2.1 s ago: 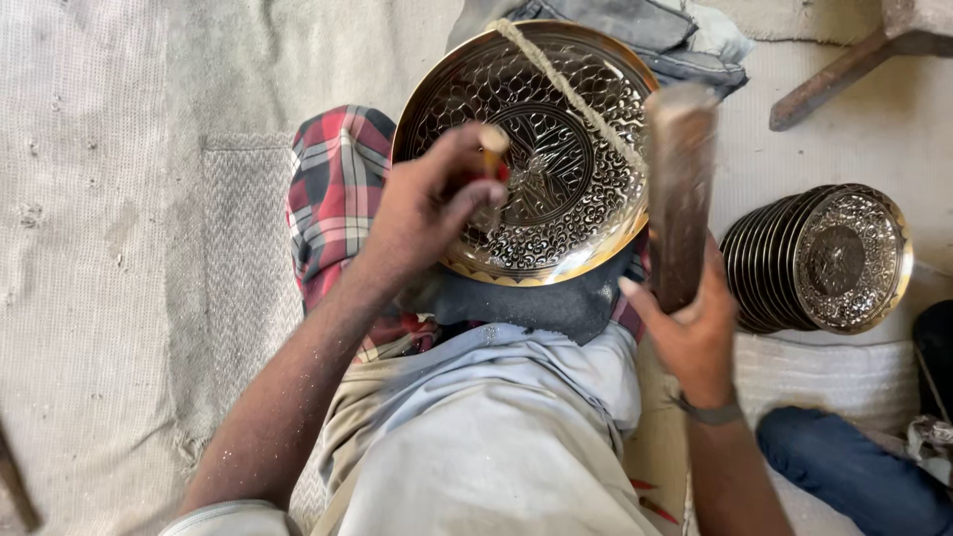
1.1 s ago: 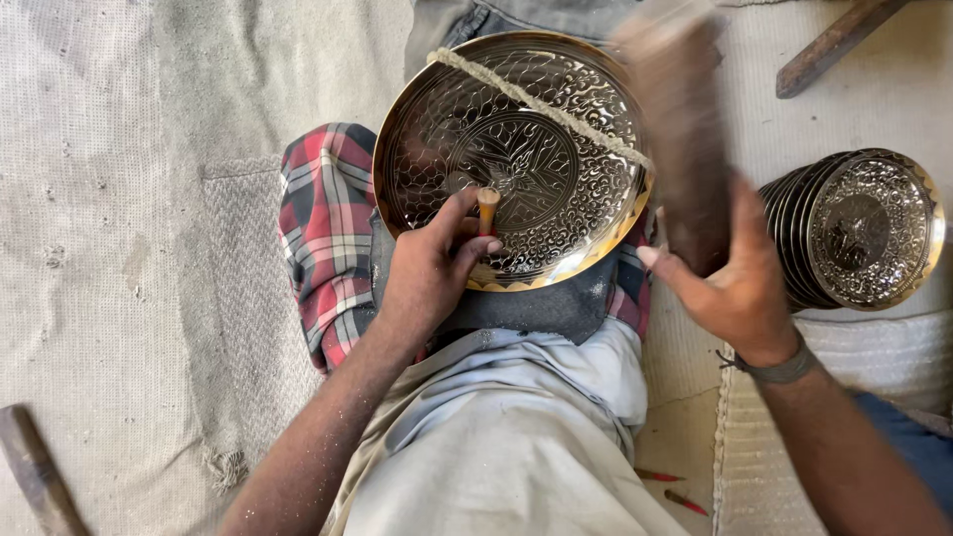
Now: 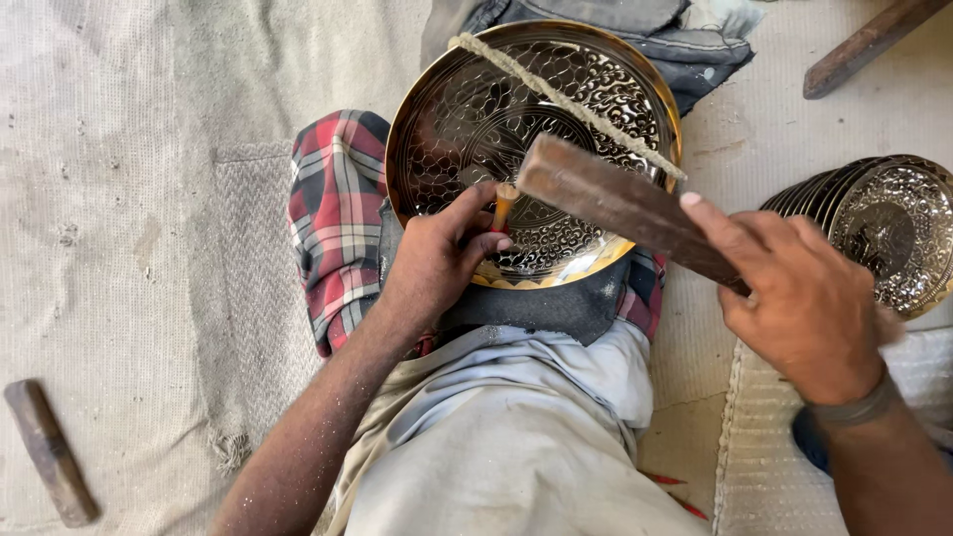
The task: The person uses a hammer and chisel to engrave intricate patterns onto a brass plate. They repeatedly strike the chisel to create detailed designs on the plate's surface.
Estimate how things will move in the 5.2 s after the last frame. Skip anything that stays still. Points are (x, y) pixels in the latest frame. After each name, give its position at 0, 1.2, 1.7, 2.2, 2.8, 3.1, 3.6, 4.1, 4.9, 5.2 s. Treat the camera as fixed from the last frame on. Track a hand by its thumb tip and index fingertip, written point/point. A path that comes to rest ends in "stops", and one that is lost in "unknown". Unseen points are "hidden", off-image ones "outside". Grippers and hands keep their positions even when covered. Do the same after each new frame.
wooden mallet stick: (677, 231) (722, 209) (671, 244) (659, 252) (660, 235) (656, 238) (662, 240) (690, 242) (689, 226) (750, 167)
left hand: (507, 243)/(498, 190) (513, 239)/(521, 185) (514, 239)/(528, 184) (515, 241)/(529, 187) (514, 242)/(517, 187) (513, 240)/(522, 188) (510, 244)/(523, 190) (507, 241)/(528, 192) (503, 232)/(489, 186) (501, 231)/(491, 186)
right hand: (713, 279)/(712, 192) (692, 286)/(718, 212) (684, 294)/(706, 215) (692, 310)/(711, 232) (690, 283)/(709, 213) (679, 285)/(712, 210) (685, 306)/(688, 225) (686, 307)/(719, 224) (674, 302)/(713, 216) (694, 259)/(764, 154)

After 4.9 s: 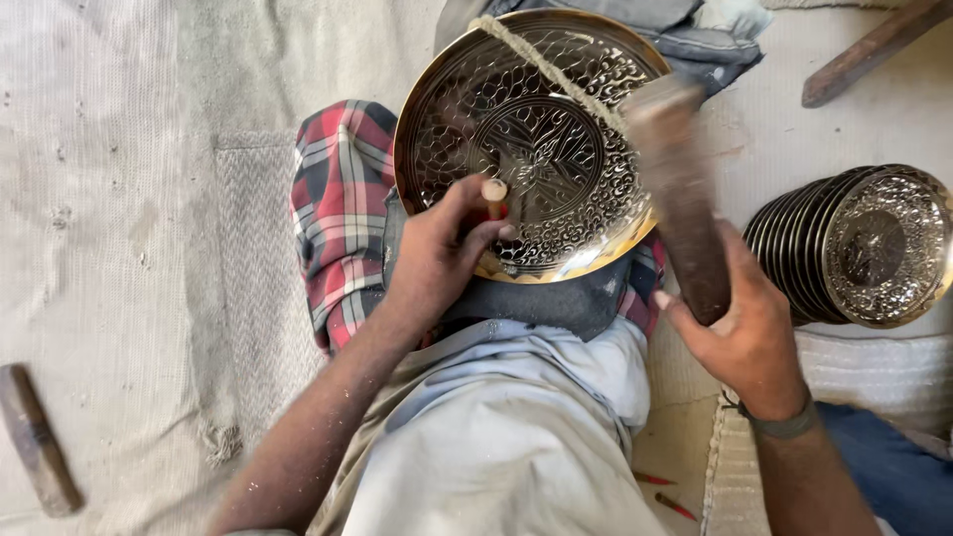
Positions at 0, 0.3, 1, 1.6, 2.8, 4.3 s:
wooden mallet stick: (688, 226) (752, 168) (677, 231) (689, 233) (701, 247) (719, 259)
orange-handled chisel with red band: (496, 210) (498, 208) (504, 210) (505, 209) (547, 211) (551, 208)
left hand: (503, 226)/(490, 179) (501, 225)/(492, 179) (505, 228)/(506, 180) (507, 228)/(508, 181) (546, 238)/(574, 186) (550, 232)/(588, 179)
right hand: (670, 302)/(713, 217) (693, 259)/(766, 156) (720, 271)/(700, 191) (727, 287)/(721, 190) (703, 306)/(772, 240) (692, 325)/(752, 261)

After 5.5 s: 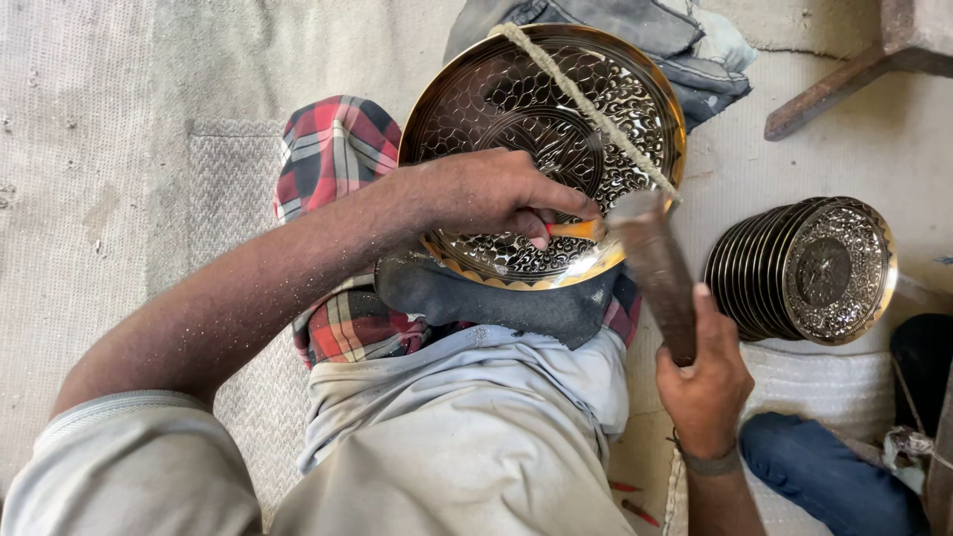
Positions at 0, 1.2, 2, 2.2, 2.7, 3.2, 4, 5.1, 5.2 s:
wooden mallet stick: (664, 290) (766, 262) (640, 182) (636, 187) (634, 183) (735, 134) (720, 309) (653, 308) (681, 313)
orange-handled chisel with red band: (563, 229) (465, 213) (466, 207) (466, 206) (468, 206) (468, 201) (557, 240) stops
left hand: (549, 249)/(605, 219) (481, 225)/(454, 189) (480, 226)/(456, 184) (481, 226)/(457, 180) (481, 226)/(459, 180) (481, 225)/(458, 180) (544, 257)/(586, 220) (543, 260)/(587, 231) (541, 260)/(585, 233)
right hand: (662, 337)/(722, 287) (643, 261)/(766, 219) (717, 221)/(642, 148) (703, 220)/(640, 149) (704, 228)/(657, 132) (681, 227)/(703, 110) (650, 330)/(685, 313) (647, 348)/(681, 307) (644, 353)/(675, 310)

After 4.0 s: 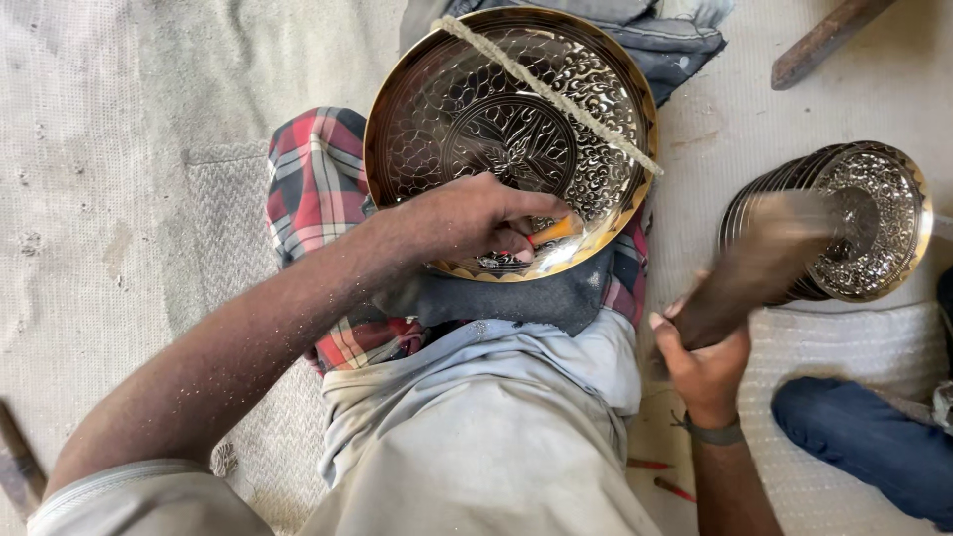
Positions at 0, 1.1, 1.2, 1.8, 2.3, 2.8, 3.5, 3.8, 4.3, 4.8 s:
wooden mallet stick: (733, 286) (661, 291) (692, 293) (763, 299) (699, 287) (704, 217) (670, 236) (712, 224) (668, 256) (765, 270)
orange-handled chisel with red band: (545, 235) (547, 241) (547, 241) (545, 244) (534, 205) (530, 210) (527, 213) (529, 213) (537, 226) (439, 209)
left hand: (533, 254)/(574, 211) (532, 258)/(576, 222) (531, 257)/(575, 224) (525, 260)/(575, 228) (536, 230)/(554, 179) (524, 239)/(539, 181) (523, 239)/(546, 185) (522, 241)/(545, 187) (527, 248)/(556, 201) (467, 220)/(428, 188)
right hand: (659, 315)/(695, 293) (659, 333)/(690, 288) (656, 338)/(684, 292) (662, 330)/(689, 317) (640, 331)/(676, 303) (699, 270)/(717, 222) (701, 279)/(716, 213) (700, 289)/(719, 219) (684, 285)/(706, 243) (636, 254)/(712, 205)

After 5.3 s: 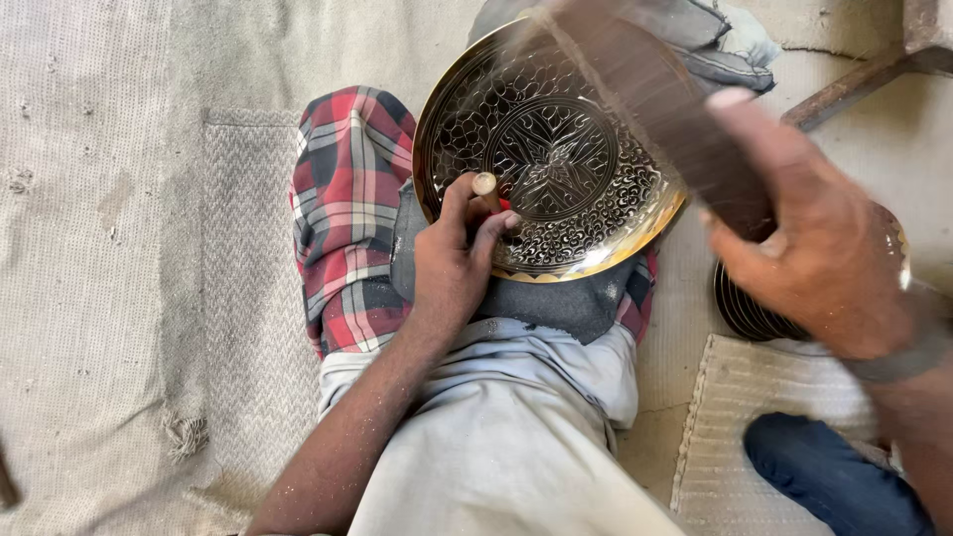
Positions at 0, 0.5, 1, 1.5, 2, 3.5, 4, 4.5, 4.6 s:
wooden mallet stick: (692, 141) (664, 191) (683, 206) (682, 205) (760, 118) (710, 214) (826, 251) (793, 222) (738, 246)
orange-handled chisel with red band: (491, 199) (494, 200) (495, 203) (495, 199) (504, 200) (521, 206) (557, 204) stops
left hand: (505, 217)/(483, 177) (508, 216)/(487, 173) (508, 222)/(489, 175) (513, 216)/(491, 181) (519, 219)/(498, 180) (529, 222)/(516, 180) (553, 232)/(568, 181) stops
right hand: (708, 224)/(686, 121) (728, 234)/(687, 134) (743, 246)/(692, 160) (744, 241)/(701, 150) (715, 237)/(784, 103) (750, 248)/(735, 140) (673, 260)/(829, 209) (719, 297)/(806, 213) (724, 311)/(756, 238)

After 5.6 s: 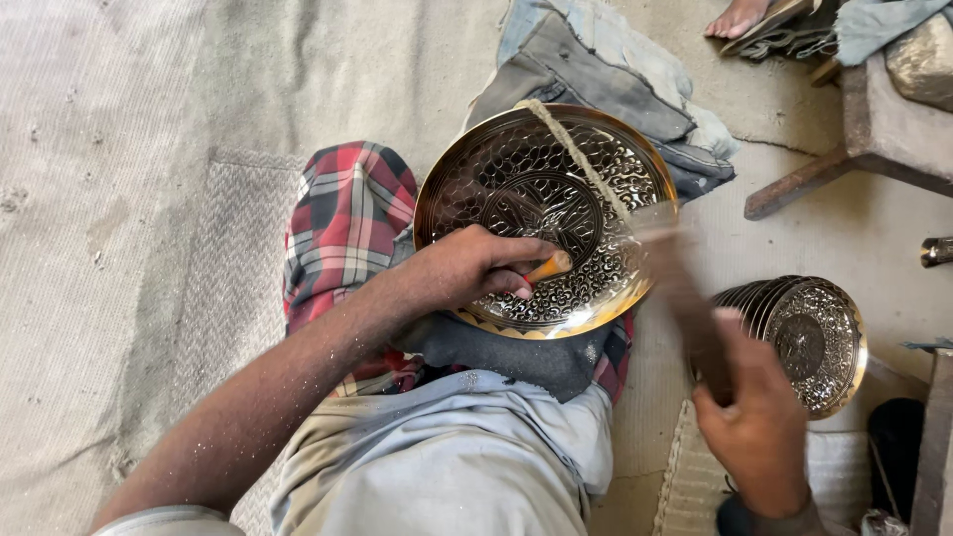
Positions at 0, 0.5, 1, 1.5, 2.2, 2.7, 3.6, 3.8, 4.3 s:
wooden mallet stick: (694, 320) (697, 313) (674, 311) (699, 312) (725, 333) (681, 277) (648, 239) (638, 242) (633, 241)
orange-handled chisel with red band: (542, 271) (552, 266) (552, 268) (551, 270) (553, 273) (520, 218) (475, 259) stops
left hand: (530, 297)/(559, 251) (541, 293)/(566, 250) (544, 292)/(568, 246) (538, 293)/(569, 254) (539, 294)/(570, 259) (512, 241)/(521, 197) (494, 280)/(471, 242) stops
right hand: (698, 388)/(727, 314) (675, 357)/(740, 303) (691, 356)/(707, 303) (695, 378)/(737, 310) (690, 374)/(765, 324) (606, 326)/(653, 294) (656, 303)/(686, 227) (689, 276)/(665, 213) (686, 277)/(667, 216)

